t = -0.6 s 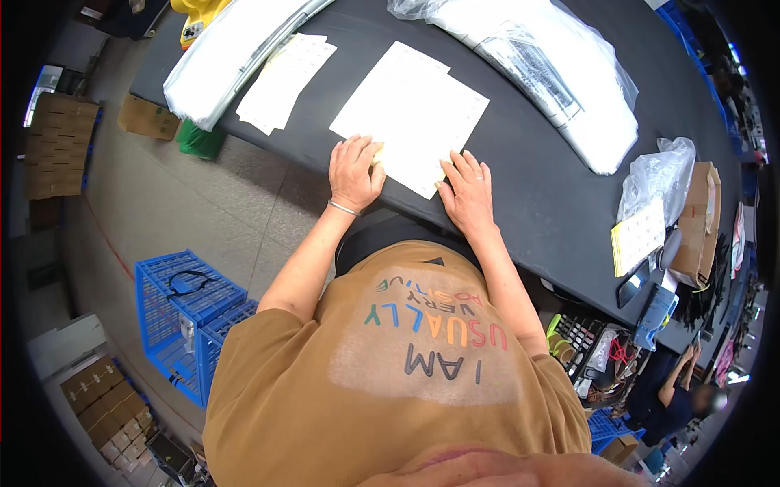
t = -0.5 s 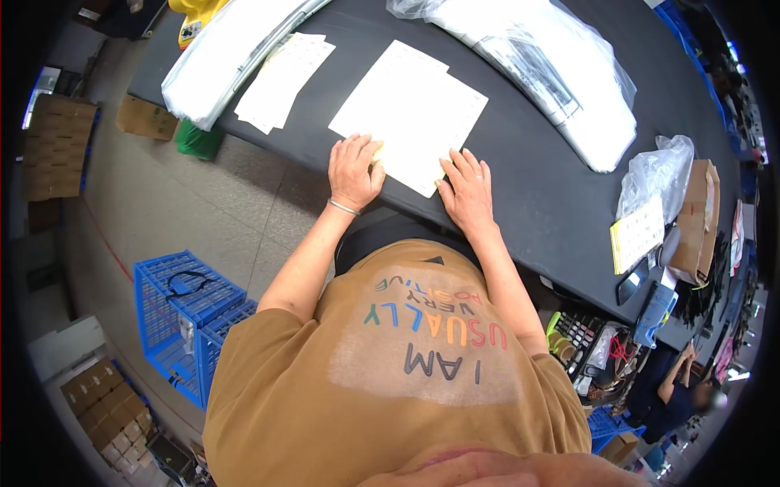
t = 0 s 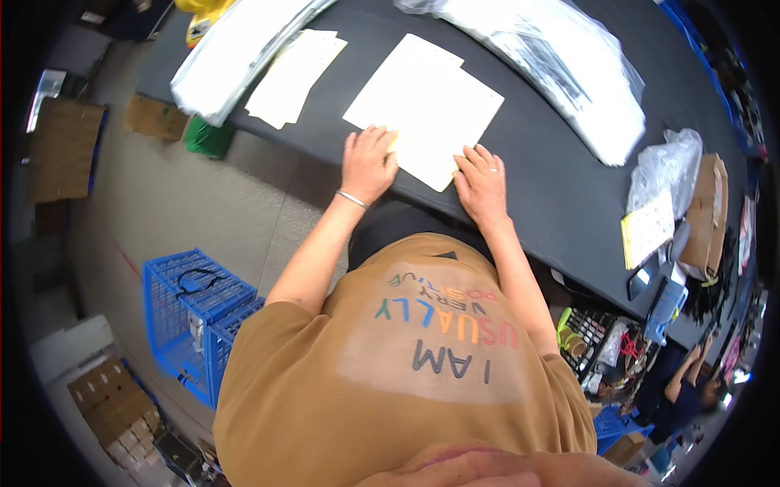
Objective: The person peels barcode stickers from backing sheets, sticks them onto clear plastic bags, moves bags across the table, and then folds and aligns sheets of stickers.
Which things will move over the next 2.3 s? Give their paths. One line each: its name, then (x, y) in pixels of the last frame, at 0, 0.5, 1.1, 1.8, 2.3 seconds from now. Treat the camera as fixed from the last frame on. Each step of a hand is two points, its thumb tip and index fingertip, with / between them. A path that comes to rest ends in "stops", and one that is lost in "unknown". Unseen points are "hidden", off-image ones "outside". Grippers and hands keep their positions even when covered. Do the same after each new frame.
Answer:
white barcode sticker sheet: (401, 86) (419, 80) (418, 76) stops
left hand: (392, 155)/(396, 133) (393, 143)/(400, 122) (395, 139)/(390, 111) (393, 141)/(393, 114) (405, 130)/(413, 100)

